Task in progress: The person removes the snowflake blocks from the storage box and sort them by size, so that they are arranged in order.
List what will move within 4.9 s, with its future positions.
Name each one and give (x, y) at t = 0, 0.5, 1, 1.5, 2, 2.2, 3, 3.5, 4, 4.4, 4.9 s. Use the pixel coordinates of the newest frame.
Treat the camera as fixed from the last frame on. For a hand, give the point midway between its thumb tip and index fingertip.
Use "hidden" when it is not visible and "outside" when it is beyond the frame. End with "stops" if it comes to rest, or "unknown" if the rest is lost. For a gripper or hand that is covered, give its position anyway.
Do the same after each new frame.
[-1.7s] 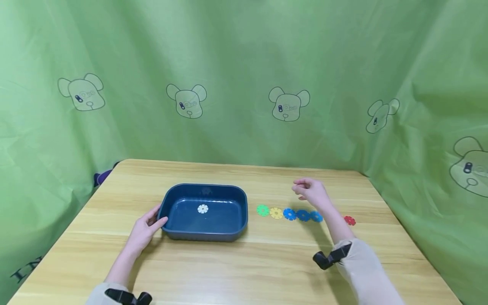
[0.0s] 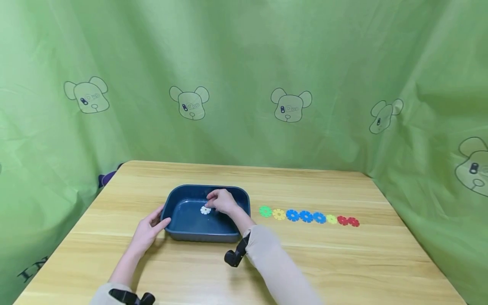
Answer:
white snowflake block: (205, 210) (205, 210) (205, 212) (206, 212) (211, 209) (214, 207) (237, 201) (269, 208) (303, 216) (329, 221) (357, 219)
right hand: (219, 201) (217, 206) (217, 211) (220, 212) (226, 207) (229, 205) (252, 199) (283, 207) (317, 213) (342, 217) (369, 218)

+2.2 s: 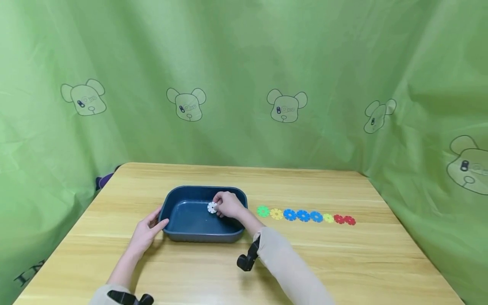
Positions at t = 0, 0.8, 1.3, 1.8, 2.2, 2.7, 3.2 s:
white snowflake block: (212, 208) (235, 201) (266, 208) (300, 215) (325, 220) (353, 217) (363, 218)
right hand: (227, 205) (249, 199) (280, 206) (314, 212) (339, 216) (365, 216) (373, 217)

